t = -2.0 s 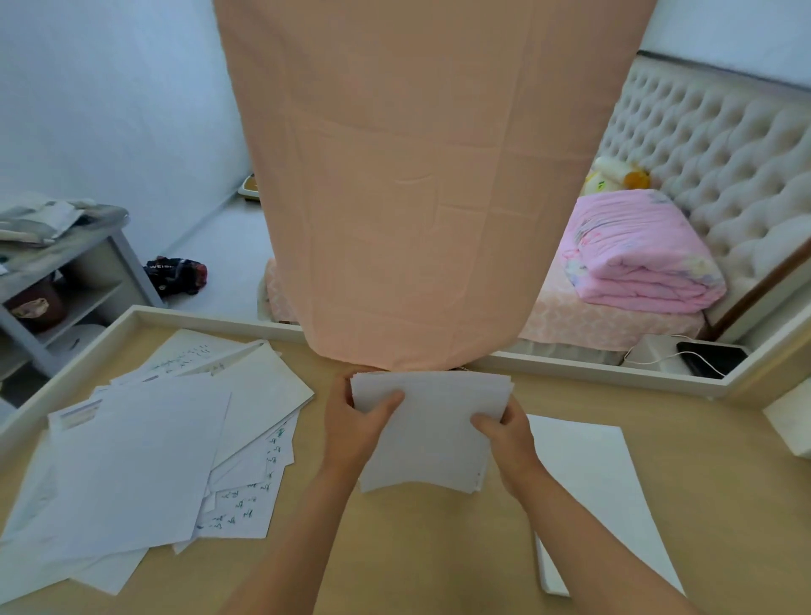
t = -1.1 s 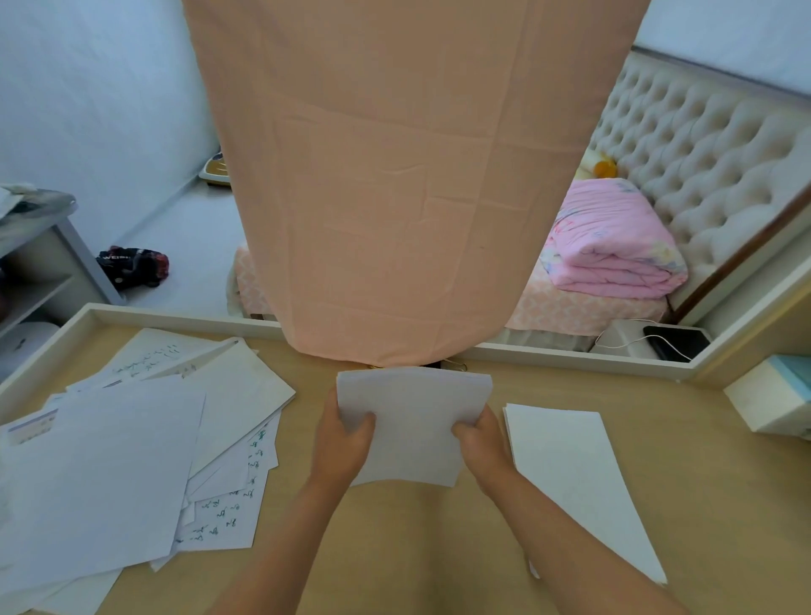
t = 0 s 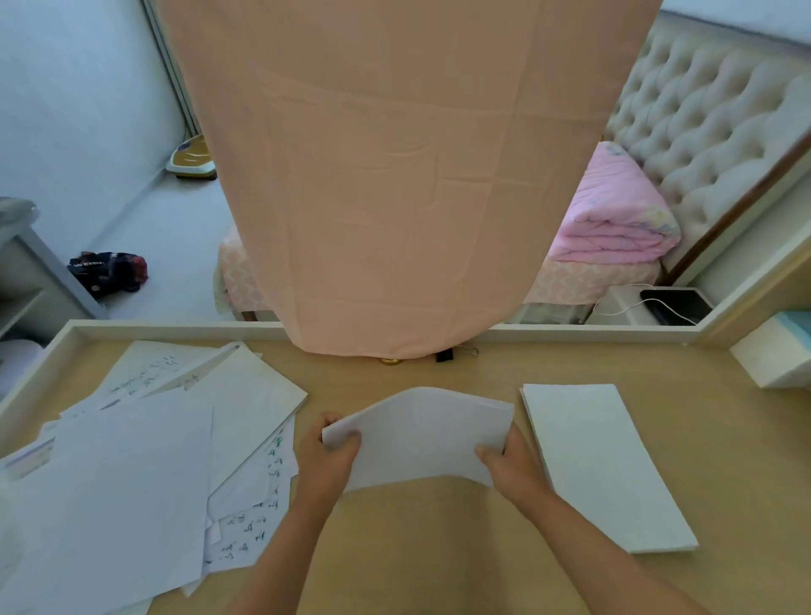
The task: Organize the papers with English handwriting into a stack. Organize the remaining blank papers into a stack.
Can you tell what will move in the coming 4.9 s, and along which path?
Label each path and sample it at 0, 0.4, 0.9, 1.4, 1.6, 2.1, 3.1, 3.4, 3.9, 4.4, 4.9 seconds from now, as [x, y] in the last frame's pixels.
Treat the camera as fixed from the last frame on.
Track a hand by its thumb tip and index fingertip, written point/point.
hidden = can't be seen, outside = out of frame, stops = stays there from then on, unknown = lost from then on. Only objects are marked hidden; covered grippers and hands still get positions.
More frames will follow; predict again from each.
stack of white papers: [421, 437] [422, 451] [521, 412] [657, 448] [655, 458] [464, 437] stops
bunch of loose white papers: [114, 505] [114, 505] [114, 505] [114, 505] [114, 505] [114, 505] [184, 501] [253, 499] [261, 531] [259, 499] [258, 528]
left hand: [357, 435]/[350, 429] [364, 423]/[378, 414] [457, 405]/[467, 385] [582, 454]/[556, 440] [586, 467]/[552, 453] [555, 433]/[525, 414] [119, 537]/[97, 496] [161, 547]/[163, 503] [163, 514]/[119, 509] [123, 523]/[140, 514] [139, 524]/[128, 502]
right hand: [479, 450]/[478, 413] [491, 429]/[484, 403] [546, 435]/[553, 418] [655, 463]/[647, 443] [651, 471]/[657, 450] [617, 435]/[606, 419] [196, 504]/[188, 463] [255, 490]/[251, 471] [257, 483]/[303, 451] [281, 450]/[279, 455] [239, 484]/[258, 454]

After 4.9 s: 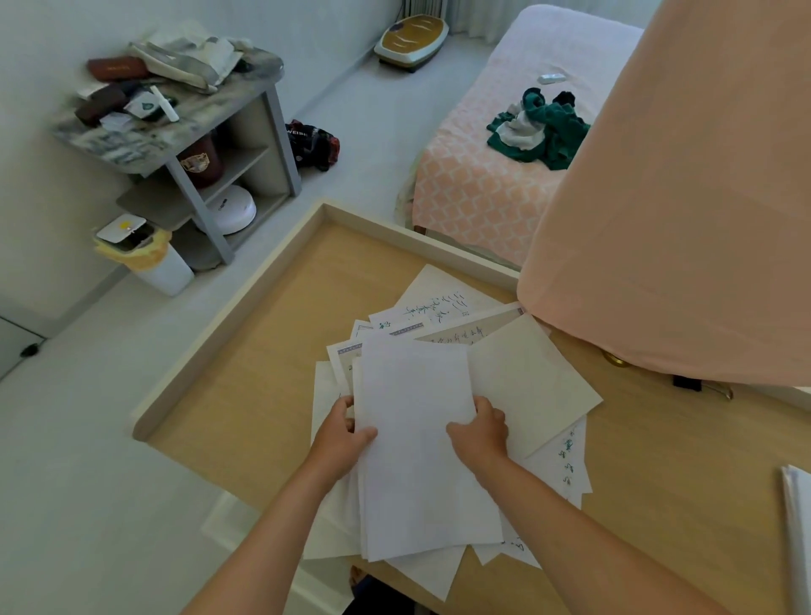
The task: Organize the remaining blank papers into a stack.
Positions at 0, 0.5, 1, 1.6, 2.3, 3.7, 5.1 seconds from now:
bunch of loose white papers: [418, 450] [440, 434] [511, 440] [495, 432] [488, 417] [392, 427] [454, 457]
left hand: [372, 425]/[364, 399] [394, 398]/[401, 380] [453, 393]/[431, 365] [469, 401]/[459, 400] [427, 364]/[419, 352] [336, 438]/[340, 422] [405, 476]/[405, 448]
right hand: [453, 427]/[467, 402] [484, 428]/[488, 415] [564, 460]/[591, 457] [532, 439]/[544, 418] [538, 423]/[544, 408] [499, 426]/[508, 399] [553, 474]/[535, 469]

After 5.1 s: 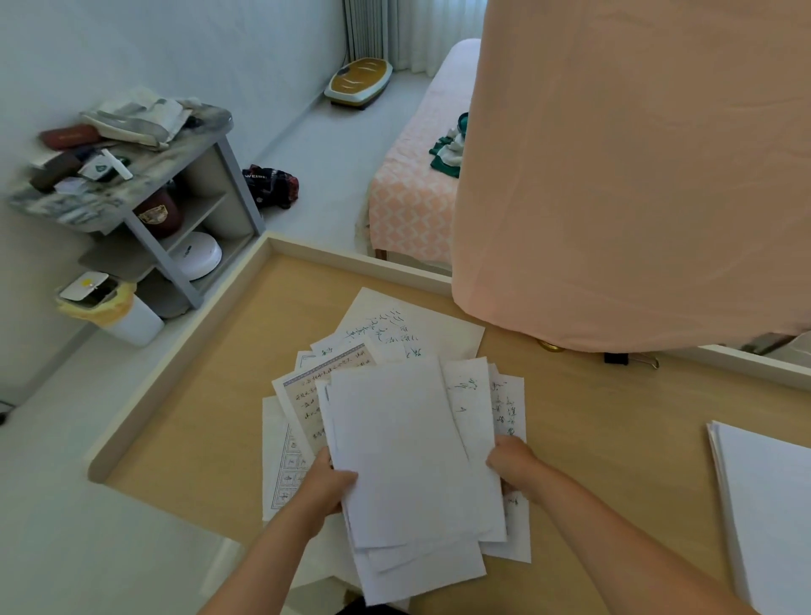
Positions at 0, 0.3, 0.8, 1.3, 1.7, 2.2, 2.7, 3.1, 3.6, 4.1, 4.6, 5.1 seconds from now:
bunch of loose white papers: [405, 457] [429, 458] [463, 443] [438, 454] [407, 444] [462, 452] [448, 434] [406, 435] [403, 437] [413, 443] [440, 439] [498, 451]
left hand: [352, 478]/[353, 452] [378, 477]/[388, 443] [363, 440]/[327, 416] [383, 415]/[371, 413] [363, 417]/[368, 412] [398, 479]/[356, 437] [331, 436]/[337, 442] [369, 421]/[333, 422] [367, 411]/[356, 410] [380, 415]/[363, 421] [395, 412]/[390, 398] [408, 429]/[403, 425]
right hand: [496, 459]/[481, 457] [483, 434]/[478, 445] [500, 430]/[509, 414] [476, 427]/[472, 423] [439, 430]/[448, 400] [509, 450]/[514, 439] [485, 420]/[489, 403] [443, 410]/[450, 382] [452, 422]/[445, 400] [450, 423]/[453, 402] [473, 421]/[475, 406] [539, 440]/[533, 425]

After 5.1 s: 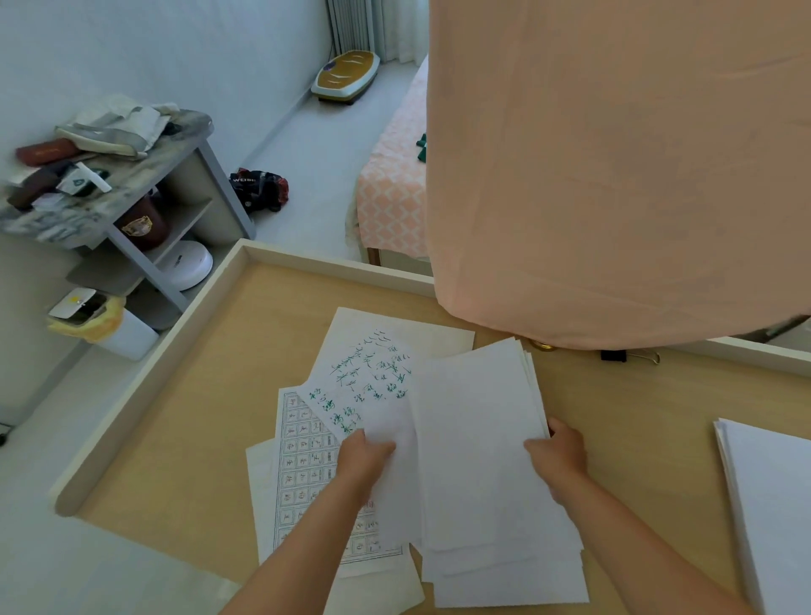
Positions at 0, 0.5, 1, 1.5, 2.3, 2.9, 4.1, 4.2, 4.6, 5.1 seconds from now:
bunch of loose white papers: [488, 463] [481, 464] [469, 462] [463, 467] [474, 448] [408, 457] [513, 433] [505, 457] [511, 436] [515, 423]
left hand: [390, 444]/[386, 439] [323, 380]/[331, 398] [498, 537]/[490, 512] [426, 447]/[394, 423] [379, 465]/[371, 415] [358, 437]/[338, 428] [473, 416]/[446, 365] [477, 420]/[447, 367] [479, 394]/[453, 360] [456, 424]/[450, 397]
right hand: [531, 449]/[524, 434] [530, 448]/[524, 429] [511, 427]/[518, 429] [511, 449]/[522, 434] [519, 411]/[512, 399] [442, 421]/[449, 390] [552, 448]/[612, 406] [550, 455]/[603, 420] [581, 450]/[602, 406] [558, 482]/[577, 435]

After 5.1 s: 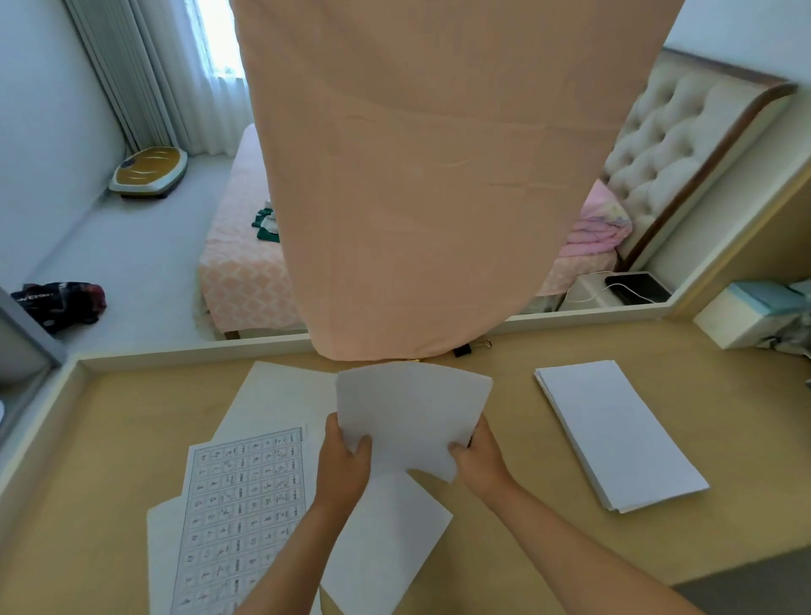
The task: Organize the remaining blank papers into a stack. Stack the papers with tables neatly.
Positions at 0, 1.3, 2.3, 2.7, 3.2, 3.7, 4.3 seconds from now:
bunch of loose white papers: [409, 416] [624, 431] [555, 408] stops
papers with printed table on top: [241, 520] [241, 520] [252, 524] [232, 529] [248, 503] [295, 501] [309, 453]
left hand: [366, 435]/[355, 414] [623, 426]/[603, 410] [229, 576]/[161, 579] [184, 594]/[177, 609] [205, 581]/[202, 568] [234, 537]/[203, 521] [278, 480]/[246, 457]
right hand: [452, 445]/[453, 407] [655, 424]/[650, 403] [316, 502]/[323, 481] [269, 548]/[270, 523] [293, 487]/[282, 474] [309, 478]/[313, 466] [324, 442]/[326, 431]

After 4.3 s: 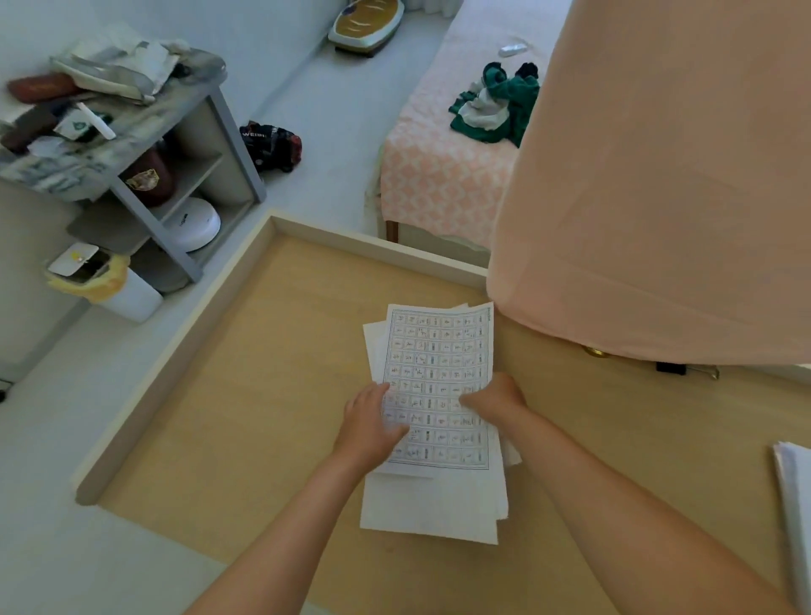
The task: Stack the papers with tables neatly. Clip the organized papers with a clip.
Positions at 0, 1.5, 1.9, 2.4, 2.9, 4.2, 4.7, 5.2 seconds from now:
papers with printed table on top: [437, 393] outside outside outside stops
black binder clip: [674, 368] [674, 368] [674, 368] [674, 368] [672, 366] outside outside [786, 478]
left hand: [407, 421]/[383, 379] outside outside [808, 490]/[762, 454] [704, 395]/[673, 367] outside outside outside
right hand: [462, 402]/[467, 388] outside outside outside [738, 413]/[713, 363] outside outside outside

